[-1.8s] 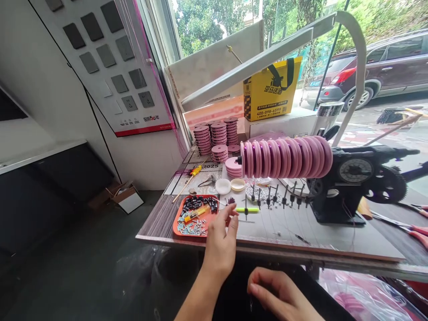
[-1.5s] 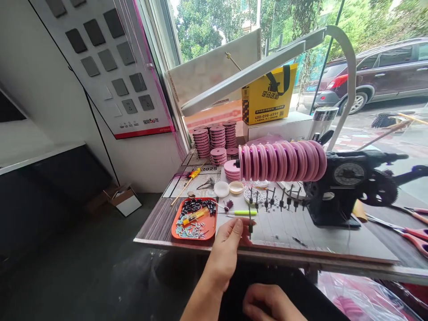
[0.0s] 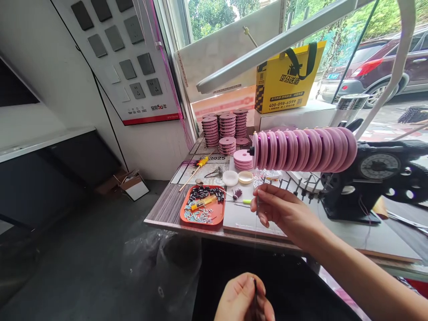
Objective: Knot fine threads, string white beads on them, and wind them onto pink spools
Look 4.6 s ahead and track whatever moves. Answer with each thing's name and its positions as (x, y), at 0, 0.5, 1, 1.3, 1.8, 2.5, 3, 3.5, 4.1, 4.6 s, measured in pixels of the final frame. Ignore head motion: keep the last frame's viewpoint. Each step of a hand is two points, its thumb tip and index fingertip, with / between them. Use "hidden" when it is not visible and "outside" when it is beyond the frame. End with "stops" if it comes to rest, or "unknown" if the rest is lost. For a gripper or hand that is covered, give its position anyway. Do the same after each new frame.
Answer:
fine thread with black fittings: (255, 254) (256, 256) (254, 254) (259, 208) (252, 251) (255, 243) (261, 203) (258, 242) (257, 247) (256, 247)

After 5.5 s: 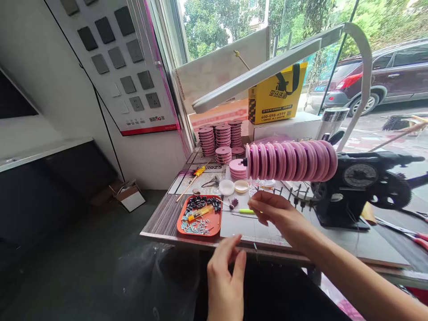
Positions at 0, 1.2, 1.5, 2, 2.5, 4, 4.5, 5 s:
fine thread with black fittings: (255, 243) (252, 263) (250, 259) (252, 241) stops
fine thread with black fittings: hidden (257, 197) (257, 197) (258, 193) (270, 209) (263, 254) stops
left hand: (250, 248)/(245, 236) (254, 262)/(257, 273) (251, 258)/(255, 268) (252, 242)/(242, 227) (272, 211)/(280, 217) (259, 268)/(270, 283) (263, 282)/(271, 273) (261, 288)/(268, 275)
right hand: (250, 202)/(255, 209) (250, 248)/(253, 263) (253, 241)/(249, 250) (257, 191)/(253, 190) (267, 192)/(273, 204) (261, 197)/(264, 207) stops

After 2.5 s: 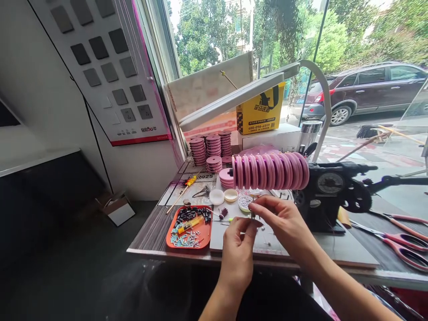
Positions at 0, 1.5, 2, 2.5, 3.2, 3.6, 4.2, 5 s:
fine thread with black fittings: (254, 220) (249, 266) (248, 264) (247, 266) (244, 221) (244, 247) (243, 259) (244, 260)
left hand: (256, 222)/(264, 227) (247, 282)/(258, 297) (250, 296)/(257, 285) (249, 302)/(256, 287) (248, 217)/(253, 224) (250, 252)/(249, 263) (246, 264)/(252, 280) (247, 271)/(253, 290)
right hand: (250, 204)/(257, 215) (245, 209)/(250, 218) (246, 207)/(250, 216) (245, 207)/(249, 216) (243, 212)/(247, 221) (242, 216)/(246, 224) (242, 215)/(246, 221) (242, 214)/(246, 219)

